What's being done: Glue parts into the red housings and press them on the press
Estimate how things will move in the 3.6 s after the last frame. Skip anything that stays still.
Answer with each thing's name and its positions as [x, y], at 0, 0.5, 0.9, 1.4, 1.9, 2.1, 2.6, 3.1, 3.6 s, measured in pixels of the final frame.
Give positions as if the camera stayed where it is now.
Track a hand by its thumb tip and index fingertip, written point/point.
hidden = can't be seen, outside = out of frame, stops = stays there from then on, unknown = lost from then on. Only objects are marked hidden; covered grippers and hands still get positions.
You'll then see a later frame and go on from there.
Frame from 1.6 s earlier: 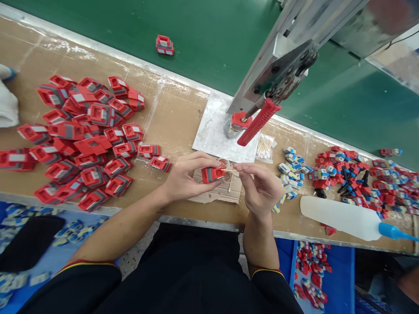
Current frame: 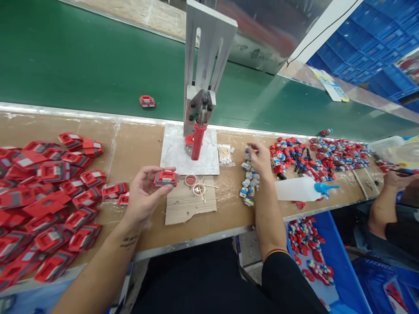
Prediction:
red housing with grey stripe: [166, 178] [191, 196] [199, 204] [193, 202] [155, 195] [140, 202] [120, 212] [125, 197] [120, 199]
small white, yellow and blue part: [249, 152] [238, 191] [214, 205] [203, 208] [155, 205] [140, 211] [120, 224] [131, 207] [126, 208]
red-handled press lever: [198, 142] [198, 142] [198, 142] [198, 142] [198, 142] [202, 150] [228, 4] stops
red housing with blue and white insert: [190, 140] [190, 140] [190, 140] [190, 140] [190, 140] [190, 140] [190, 140] [232, 124] [229, 117]
left hand: [174, 184]/[162, 172] [194, 205]/[191, 179] [197, 209]/[202, 189] [195, 209]/[198, 188] [161, 204]/[160, 189] [144, 212]/[141, 198] [122, 233]/[127, 201] [138, 208]/[129, 188] [130, 209]/[117, 192]
right hand: [247, 147]/[244, 146] [241, 200]/[235, 180] [215, 220]/[209, 192] [198, 214]/[197, 196] [203, 190]/[198, 169] [211, 183]/[194, 172] [203, 130]/[209, 128] [220, 130]/[228, 129] [226, 117]/[229, 116]

